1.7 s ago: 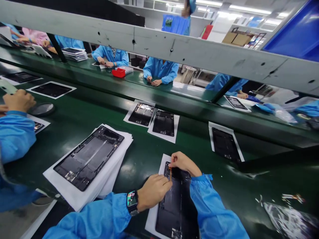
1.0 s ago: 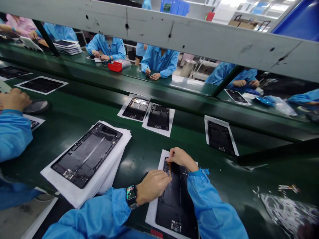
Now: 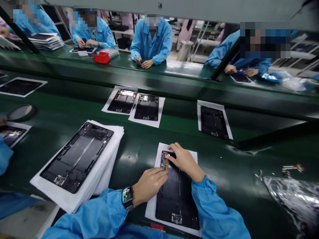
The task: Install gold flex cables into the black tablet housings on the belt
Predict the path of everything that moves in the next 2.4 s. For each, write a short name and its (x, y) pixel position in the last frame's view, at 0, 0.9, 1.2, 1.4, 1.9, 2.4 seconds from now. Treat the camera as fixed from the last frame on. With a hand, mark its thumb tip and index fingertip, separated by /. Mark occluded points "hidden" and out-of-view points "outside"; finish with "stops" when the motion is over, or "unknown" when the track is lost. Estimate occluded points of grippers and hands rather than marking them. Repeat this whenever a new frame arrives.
left hand: (165, 179)/(168, 178) (167, 182)/(169, 179) (166, 182)/(170, 176) (164, 184)/(169, 178) (161, 181)/(167, 170) (160, 189)/(165, 165)
right hand: (167, 156)/(169, 151) (168, 156)/(170, 149) (186, 156)/(178, 154) (189, 169)/(186, 169) (172, 183)/(168, 183) (169, 183)/(166, 179)

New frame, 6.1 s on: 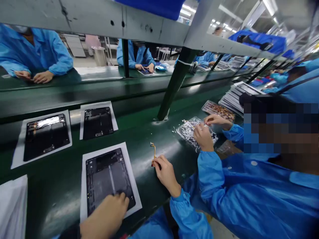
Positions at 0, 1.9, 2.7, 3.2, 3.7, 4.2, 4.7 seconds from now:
black tablet housing on white sheet: (110, 184) (115, 191) stops
gold flex cable: (154, 154) (117, 167) (84, 183) (88, 182) stops
left hand: (119, 209)/(125, 204) (120, 180)/(116, 165) (80, 199)/(87, 192) (86, 198)/(92, 191) (84, 199)/(90, 191) (86, 199)/(91, 191) (89, 200)/(94, 192)

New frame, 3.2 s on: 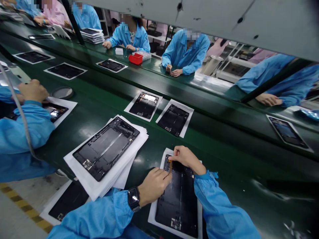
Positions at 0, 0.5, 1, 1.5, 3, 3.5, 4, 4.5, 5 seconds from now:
left hand: (170, 179)/(172, 177) (170, 179)/(173, 177) (169, 180)/(173, 178) (169, 182)/(172, 180) (164, 189)/(171, 185) (165, 192)/(171, 188) (161, 196)/(169, 191) (159, 198)/(166, 191) (160, 199)/(165, 191)
right hand: (169, 159)/(176, 158) (169, 161)/(174, 156) (169, 160)/(175, 155) (169, 160)/(176, 154) (188, 193)/(186, 191) (186, 196)/(184, 191) (173, 188)/(168, 187) (168, 187)/(167, 187) (168, 188)/(167, 186)

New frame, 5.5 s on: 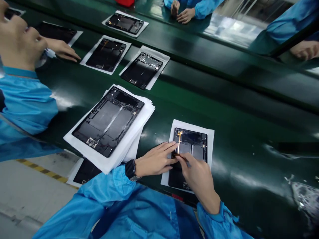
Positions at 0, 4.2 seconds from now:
black tablet housing on white sheet: (109, 121) (183, 166)
gold flex cable: (178, 143) (176, 55)
left hand: (172, 169)/(178, 160) (182, 178)/(174, 178)
right hand: (180, 155)/(180, 159) (222, 163)/(219, 161)

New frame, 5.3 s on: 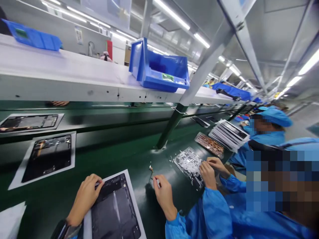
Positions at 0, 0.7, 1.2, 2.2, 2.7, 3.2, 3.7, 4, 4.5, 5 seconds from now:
black tablet housing on white sheet: (114, 211) (116, 220) stops
gold flex cable: (151, 175) (109, 196) (95, 203) (96, 205) (97, 206) (97, 205) (97, 205) (98, 205) (94, 203) (94, 211)
left hand: (103, 182)/(101, 184) (115, 211)/(112, 197) (90, 223)/(95, 219) (94, 221)/(99, 216) (98, 223)/(101, 217) (98, 223)/(102, 217) (98, 224)/(102, 217) (99, 224)/(102, 217) (96, 221)/(99, 213) (92, 236)/(98, 215)
right hand: (154, 178)/(151, 180) (108, 191)/(110, 190) (96, 192)/(94, 196) (97, 192)/(98, 187) (98, 194)/(99, 187) (98, 194)/(99, 186) (98, 194)/(99, 186) (98, 194)/(99, 186) (105, 181)/(101, 184) (112, 206)/(115, 206)

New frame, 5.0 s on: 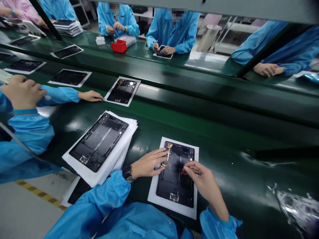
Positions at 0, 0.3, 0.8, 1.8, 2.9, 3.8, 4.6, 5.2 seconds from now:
left hand: (163, 169)/(170, 161) (161, 170)/(166, 163) (164, 165)/(164, 164) (164, 164)/(164, 164) (164, 163)/(165, 165) (164, 164)/(165, 165) (164, 163)/(168, 161) (165, 172)/(168, 166)
right hand: (185, 167)/(185, 168) (185, 169)/(181, 172) (166, 167)/(165, 164) (167, 165)/(164, 164) (165, 168)/(165, 167) (266, 201)/(270, 203) (235, 190)/(233, 186) (178, 173)/(177, 171)

